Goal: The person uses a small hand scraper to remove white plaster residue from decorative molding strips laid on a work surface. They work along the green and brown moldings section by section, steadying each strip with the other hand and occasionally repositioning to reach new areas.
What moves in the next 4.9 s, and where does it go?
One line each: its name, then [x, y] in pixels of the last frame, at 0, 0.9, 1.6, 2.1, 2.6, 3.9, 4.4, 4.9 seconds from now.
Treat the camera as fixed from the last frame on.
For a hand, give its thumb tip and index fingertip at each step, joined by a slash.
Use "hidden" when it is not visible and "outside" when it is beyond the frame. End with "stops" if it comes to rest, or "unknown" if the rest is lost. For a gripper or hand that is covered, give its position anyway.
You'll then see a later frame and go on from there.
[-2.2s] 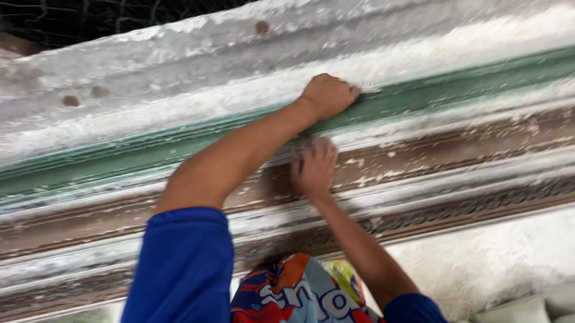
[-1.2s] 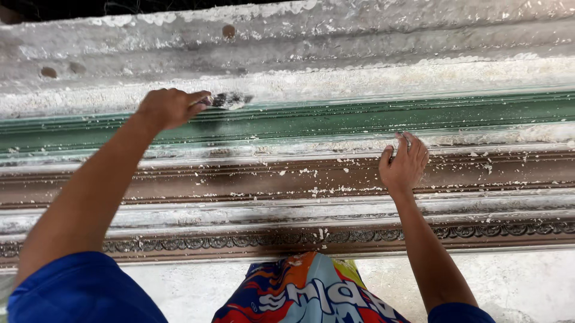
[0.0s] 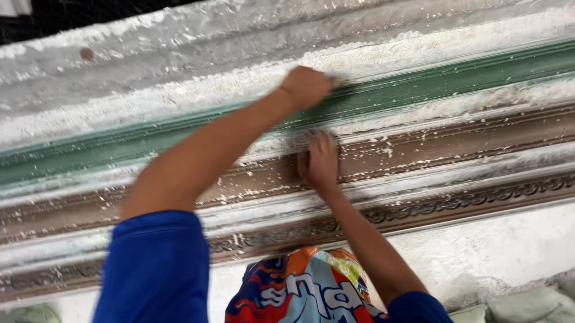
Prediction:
small plaster-covered hand scraper: [333, 83] [308, 92] [324, 83] [500, 50] [367, 67] [509, 54] outside outside
left hand: [325, 89]/[327, 85] [293, 106]/[313, 88] [306, 91]/[329, 76] [490, 53]/[486, 51] [367, 71]/[357, 59] [493, 62]/[516, 44] outside outside
right hand: [306, 148]/[310, 134] [432, 119]/[439, 99] [428, 118]/[438, 98] [415, 124]/[427, 101] [538, 93]/[553, 70] [535, 104]/[551, 86] [543, 105]/[556, 85] [547, 107]/[559, 84]

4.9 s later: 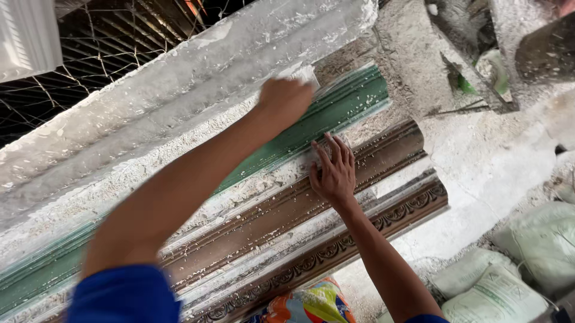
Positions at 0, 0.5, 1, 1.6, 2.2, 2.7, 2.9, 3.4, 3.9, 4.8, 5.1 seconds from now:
small plaster-covered hand scraper: [311, 88] [361, 59] [262, 176] [166, 289] outside outside outside outside outside outside outside
left hand: [308, 93]/[305, 95] [358, 63]/[352, 65] [376, 76]/[380, 79] [178, 301]/[161, 291] outside outside outside outside outside outside outside
right hand: [315, 163]/[315, 140] [315, 161]/[317, 139] [313, 160]/[318, 137] [292, 144]/[292, 125] outside outside outside outside outside outside outside

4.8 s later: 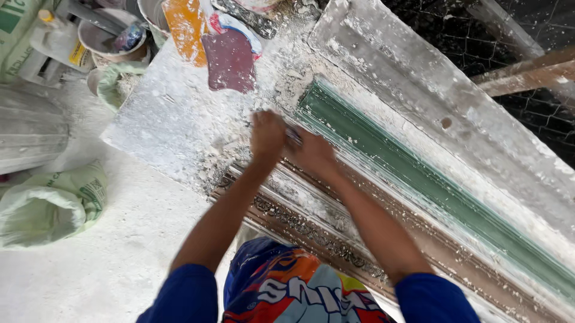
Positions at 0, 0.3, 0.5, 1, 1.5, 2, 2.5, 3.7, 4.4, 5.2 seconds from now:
small plaster-covered hand scraper: [291, 134] [334, 153] [329, 148] [344, 149] [349, 149] [297, 123] [293, 128] [306, 141] [313, 135] [338, 158]
left hand: [280, 133]/[277, 121] [316, 160]/[316, 137] [305, 175]/[302, 153] [272, 170]/[260, 150] [276, 181]/[265, 162] [288, 174]/[281, 156] [280, 161]/[278, 151] [292, 144]/[313, 143] [302, 134]/[318, 131] [332, 160]/[343, 151]
right hand: [290, 143]/[293, 129] [339, 164]/[337, 156] [335, 151]/[332, 150] [350, 153]/[346, 151] [355, 150]/[352, 149] [297, 121]/[294, 122] [284, 131]/[291, 121] [412, 251]/[428, 249] [408, 252]/[424, 250] [410, 253]/[429, 252]

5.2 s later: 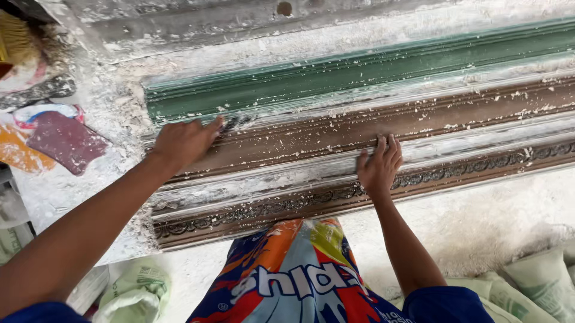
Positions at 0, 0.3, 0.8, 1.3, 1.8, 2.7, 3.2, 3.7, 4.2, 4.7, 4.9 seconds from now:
small plaster-covered hand scraper: [225, 127] [363, 100] [302, 126] [372, 101] [393, 94] [527, 91] [380, 97] [496, 80] [571, 79] [407, 90] [460, 83]
left hand: [219, 135]/[226, 116] [357, 100]/[354, 101] [283, 136]/[307, 123] [373, 106]/[382, 99] [389, 98]/[388, 87] [527, 97]/[514, 98] [377, 103]/[368, 93] [499, 83]/[494, 80] [555, 87]/[547, 88] [412, 94]/[403, 83] [454, 87]/[446, 89]
right hand: [365, 146]/[383, 130] [366, 150]/[383, 132] [355, 152]/[372, 136] [432, 147]/[442, 131] [475, 131]/[486, 114] [489, 130]/[499, 113] [473, 137]/[483, 123] [540, 125]/[568, 108] outside outside outside

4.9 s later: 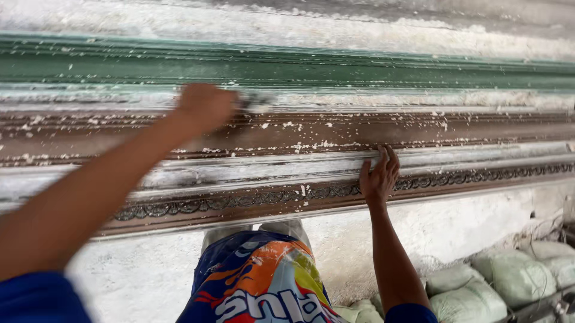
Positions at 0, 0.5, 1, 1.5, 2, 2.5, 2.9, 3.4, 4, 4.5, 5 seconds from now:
small plaster-covered hand scraper: [246, 101] [301, 104] [398, 106] [282, 106] [313, 107] [426, 108] [351, 121] [378, 118] [508, 113] [392, 99] [391, 105]
left hand: [236, 105]/[235, 107] [289, 108]/[294, 104] [385, 110]/[383, 106] [286, 108]/[274, 97] [306, 115]/[309, 101] [418, 110]/[431, 105] [328, 140]/[343, 121] [352, 120]/[384, 114] [493, 115]/[487, 116] [393, 106]/[383, 99] [391, 115]/[379, 100]
right hand: [367, 150]/[382, 134] [368, 157]/[382, 143] [348, 163]/[361, 149] [439, 151]/[450, 141] [445, 151]/[455, 140] [450, 152]/[462, 137] [443, 155]/[458, 140] [450, 151]/[463, 137] [439, 156]/[451, 141] [518, 143]/[535, 130] [508, 148]/[525, 135]

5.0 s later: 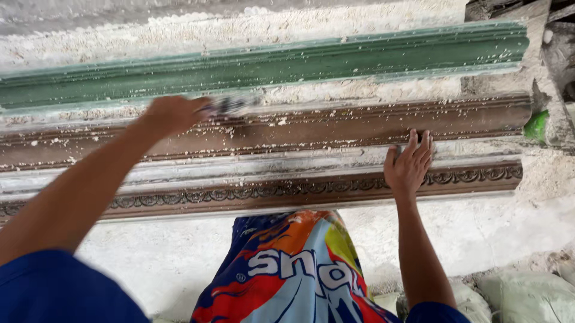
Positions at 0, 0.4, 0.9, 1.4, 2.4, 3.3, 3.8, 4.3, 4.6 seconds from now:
small plaster-covered hand scraper: [222, 106] [349, 98] [220, 125] [289, 117] [370, 111] [318, 111] [166, 213] [73, 305] [69, 278]
left hand: [212, 117]/[211, 101] [338, 108]/[334, 98] [192, 131]/[223, 118] [263, 128]/[285, 116] [350, 117]/[359, 108] [314, 124]/[313, 108] [179, 225]/[167, 220] [90, 307]/[85, 306] [80, 282]/[79, 279]
right hand: [395, 146]/[415, 129] [394, 146]/[415, 131] [393, 151]/[412, 135] [397, 150]/[415, 133] [399, 145]/[419, 127] [383, 128]/[391, 111] [203, 169]/[205, 165] [93, 250]/[101, 247] [58, 236]/[67, 235]

